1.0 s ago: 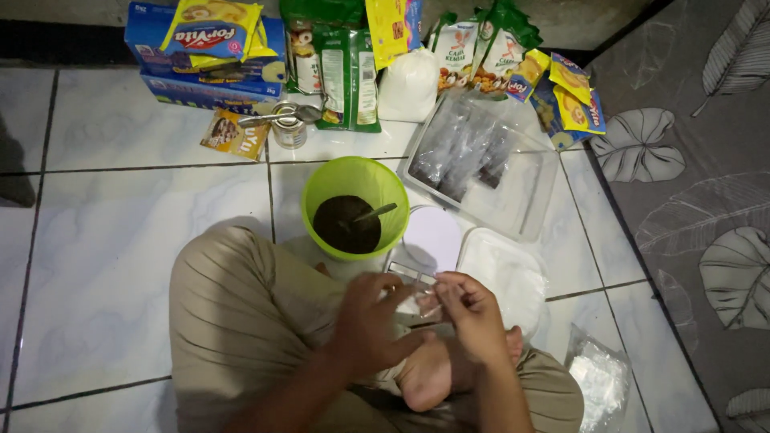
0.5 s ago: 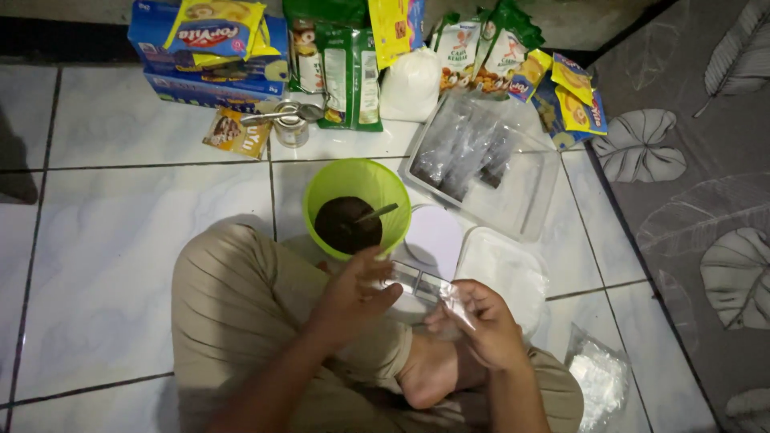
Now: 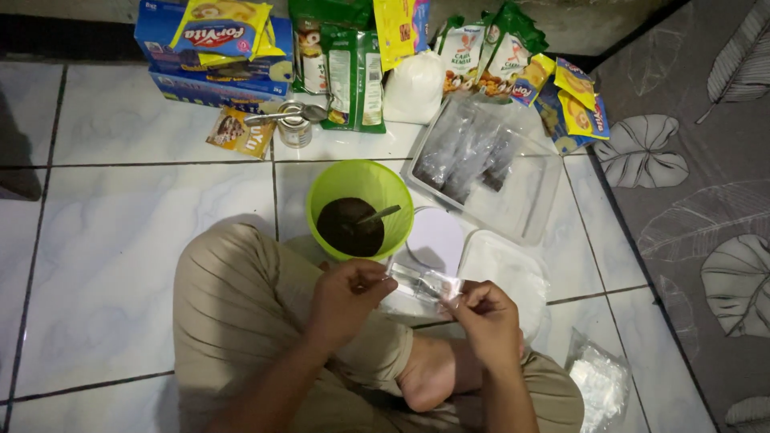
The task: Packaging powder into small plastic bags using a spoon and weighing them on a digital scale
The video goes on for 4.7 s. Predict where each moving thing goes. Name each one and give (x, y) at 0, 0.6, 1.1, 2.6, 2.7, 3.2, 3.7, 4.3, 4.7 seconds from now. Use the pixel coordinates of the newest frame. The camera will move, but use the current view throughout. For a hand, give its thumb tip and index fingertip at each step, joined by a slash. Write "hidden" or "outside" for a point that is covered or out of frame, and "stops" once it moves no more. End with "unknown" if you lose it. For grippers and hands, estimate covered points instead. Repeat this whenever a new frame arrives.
small clear plastic bag: (422, 284) (411, 289) (389, 267) (321, 204) (318, 205) (321, 206) (333, 208) (348, 199) (347, 194)
metal powder spoon: (375, 216) (375, 216) (375, 216) (356, 218) (354, 217) (358, 218) (393, 201) (371, 203) (375, 185)
left hand: (393, 282)/(385, 272) (392, 284)/(376, 251) (394, 280)/(403, 279) (300, 207)/(295, 200) (300, 208)/(296, 200) (305, 210)/(301, 205) (320, 211)/(318, 203) (348, 208)/(347, 201) (340, 203)/(344, 202)
right hand: (449, 299)/(470, 306) (443, 291)/(413, 298) (406, 277)/(383, 285) (362, 223)/(363, 227) (360, 223)/(358, 226) (363, 220)/(359, 219) (406, 202)/(400, 202) (382, 205)/(385, 210) (402, 193)/(394, 197)

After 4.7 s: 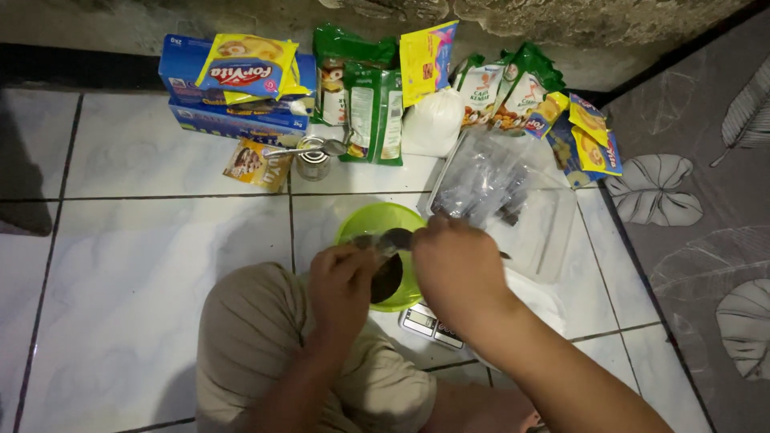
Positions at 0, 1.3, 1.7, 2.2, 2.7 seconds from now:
small clear plastic bag: (377, 247) (353, 260) (358, 259) (365, 260) (364, 250)
metal powder spoon: (408, 241) hidden (387, 257) (431, 244) (381, 249)
left hand: (370, 255)/(373, 255) (339, 266)/(337, 258) (342, 268)/(342, 260) (351, 271)/(352, 261) (361, 265)/(359, 257)
right hand: (436, 250)/(426, 252) (366, 258)/(374, 264) (391, 258)/(388, 261) (445, 244)/(436, 243) (400, 261)/(402, 261)

